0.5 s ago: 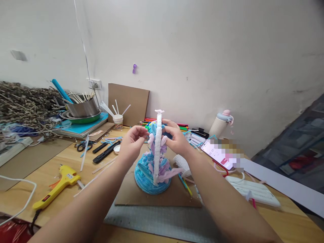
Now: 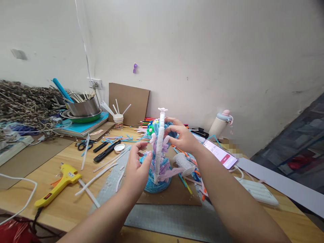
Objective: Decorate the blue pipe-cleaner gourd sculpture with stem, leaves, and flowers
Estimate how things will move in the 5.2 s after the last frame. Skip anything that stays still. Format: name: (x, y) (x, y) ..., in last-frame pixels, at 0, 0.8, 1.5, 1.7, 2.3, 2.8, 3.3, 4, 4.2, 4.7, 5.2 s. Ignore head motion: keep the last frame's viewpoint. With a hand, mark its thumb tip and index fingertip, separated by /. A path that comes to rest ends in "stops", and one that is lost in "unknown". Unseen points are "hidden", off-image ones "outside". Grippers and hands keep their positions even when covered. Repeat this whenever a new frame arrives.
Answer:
thin string of pearl beads: hidden hidden hidden hidden (181, 103) (181, 100) (173, 68) (149, 57) (139, 51) (130, 86) (131, 100)
left hand: (150, 152)/(147, 145) (158, 159)/(159, 149) (157, 157)/(158, 148) (161, 124)/(162, 115) (184, 108)/(180, 110) (167, 105)/(166, 107) (162, 89)/(167, 87) (154, 69)/(167, 79) (134, 57)/(157, 71) (125, 79)/(124, 76) (123, 98)/(126, 95)
right hand: (165, 138)/(165, 138) (169, 131)/(170, 131) (184, 127)/(196, 128) (186, 117)/(189, 118) (183, 104)/(187, 103) (196, 92)/(187, 89) (173, 38)/(163, 38) (144, 5)/(145, 8) (150, 9)/(146, 15) (161, 66)/(155, 67) (165, 122)/(159, 122)

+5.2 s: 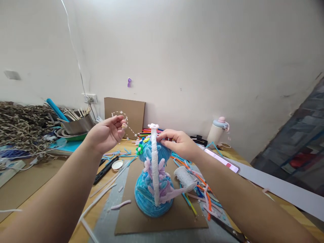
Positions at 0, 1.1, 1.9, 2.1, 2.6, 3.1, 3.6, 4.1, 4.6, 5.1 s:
thin string of pearl beads: (127, 124) hidden hidden hidden (133, 134) (144, 132) (174, 129) hidden hidden hidden
left hand: (119, 120)/(121, 118) (143, 144)/(147, 140) (150, 142)/(149, 142) (149, 140)/(148, 136) (131, 132)/(133, 134) (139, 133)/(136, 136) (144, 133)/(142, 135) (149, 135)/(147, 138) (152, 136)/(150, 140) (153, 134)/(152, 137)
right hand: (162, 143)/(157, 143) (157, 146)/(147, 140) (152, 145)/(148, 142) (156, 142)/(153, 142) (159, 140)/(159, 140) (166, 134)/(166, 132) (178, 125)/(175, 125) (175, 143)/(163, 140) (163, 145)/(162, 146) (161, 143)/(161, 144)

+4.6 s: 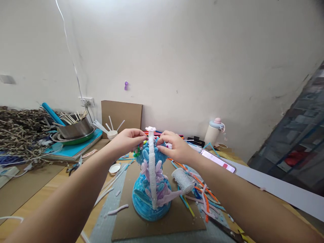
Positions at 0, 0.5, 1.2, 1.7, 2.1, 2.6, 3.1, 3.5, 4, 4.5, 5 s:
blue pipe-cleaner sculpture with white stem and flowers: (151, 178) (152, 178) (153, 179) (154, 177) (155, 175) (153, 176) (151, 177) (152, 176) (153, 177) (156, 175) (158, 174)
left hand: (149, 139)/(147, 142) (150, 137)/(149, 139) (154, 153)/(154, 151) (147, 153)/(149, 156) (148, 153)/(147, 155) (145, 150)/(143, 152) (143, 150)/(142, 154) (145, 145)/(145, 147) (150, 142)/(149, 144) (157, 147)/(152, 142) (156, 149)/(150, 141)
right hand: (159, 147)/(158, 148) (157, 146)/(158, 146) (185, 122)/(188, 119) (169, 153)/(163, 149) (161, 157)/(158, 158) (154, 154)/(153, 153) (150, 152)/(147, 153) (152, 143)/(150, 143) (165, 140)/(164, 141) (172, 141)/(169, 142) (175, 146)/(167, 145)

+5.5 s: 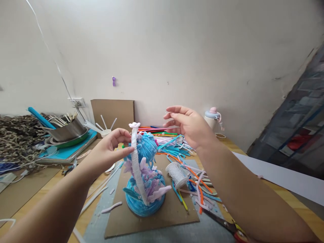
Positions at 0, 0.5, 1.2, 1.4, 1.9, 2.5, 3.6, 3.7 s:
blue pipe-cleaner sculpture with white stem and flowers: (143, 173) (141, 175) (137, 177) (137, 177) (137, 177) (137, 177) (143, 173) (143, 173)
thin string of pearl beads: (159, 126) (156, 109) (102, 98) (92, 105) (114, 137) (120, 132) hidden hidden
left hand: (135, 147)/(130, 139) (132, 139)/(129, 138) (102, 104)/(105, 112) (91, 119)/(94, 123) (108, 138)/(107, 137) (124, 135)/(125, 135) unknown
right hand: (170, 114)/(168, 111) (164, 76)/(163, 69) (94, 65)/(89, 62) (87, 88)/(90, 92) (123, 115)/(119, 128) (166, 161)/(165, 161) (177, 214)/(174, 196) (174, 217)/(172, 196)

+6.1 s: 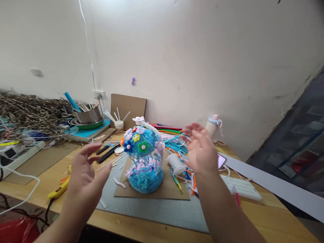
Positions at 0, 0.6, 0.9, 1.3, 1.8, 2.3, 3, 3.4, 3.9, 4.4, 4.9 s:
blue pipe-cleaner sculpture with white stem and flowers: (145, 157) (154, 158) (148, 158) (148, 159) (150, 158) (150, 158) (149, 159) (147, 159) stops
left hand: (112, 161)/(103, 147) (159, 129)/(162, 127) (163, 129)/(159, 129) (162, 128)/(157, 132) (159, 127)/(157, 129) (161, 137)/(163, 139) (151, 131)/(152, 131) (148, 130)/(149, 130) (144, 122)/(140, 125) (145, 121)/(141, 123) (152, 127)/(148, 129)
right hand: (194, 134)/(192, 128) (169, 159)/(166, 158) (166, 161)/(165, 161) (162, 159)/(163, 160) (162, 153)/(162, 150) (164, 146)/(161, 148) (163, 145)/(161, 146) (160, 145)/(160, 147) (158, 144)/(160, 146) stops

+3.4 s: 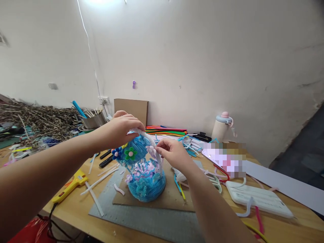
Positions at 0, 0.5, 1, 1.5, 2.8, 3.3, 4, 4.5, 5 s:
blue pipe-cleaner sculpture with white stem and flowers: (142, 165) (142, 164) (143, 163) (141, 165) (141, 165) (137, 164) (134, 163) (133, 164) (132, 164)
left hand: (140, 134)/(143, 133) (136, 126)/(133, 129) (137, 124)/(135, 126) (144, 130)/(142, 132) (137, 135)/(134, 137) (134, 136)/(134, 138) (115, 132)/(115, 132) (118, 136)/(118, 138) (118, 124)/(120, 126)
right hand: (155, 149)/(156, 151) (154, 149)/(156, 151) (153, 149)/(156, 150) (152, 150)/(156, 151) (150, 151)/(154, 149) (147, 134)/(146, 136) (138, 135)/(140, 138) stops

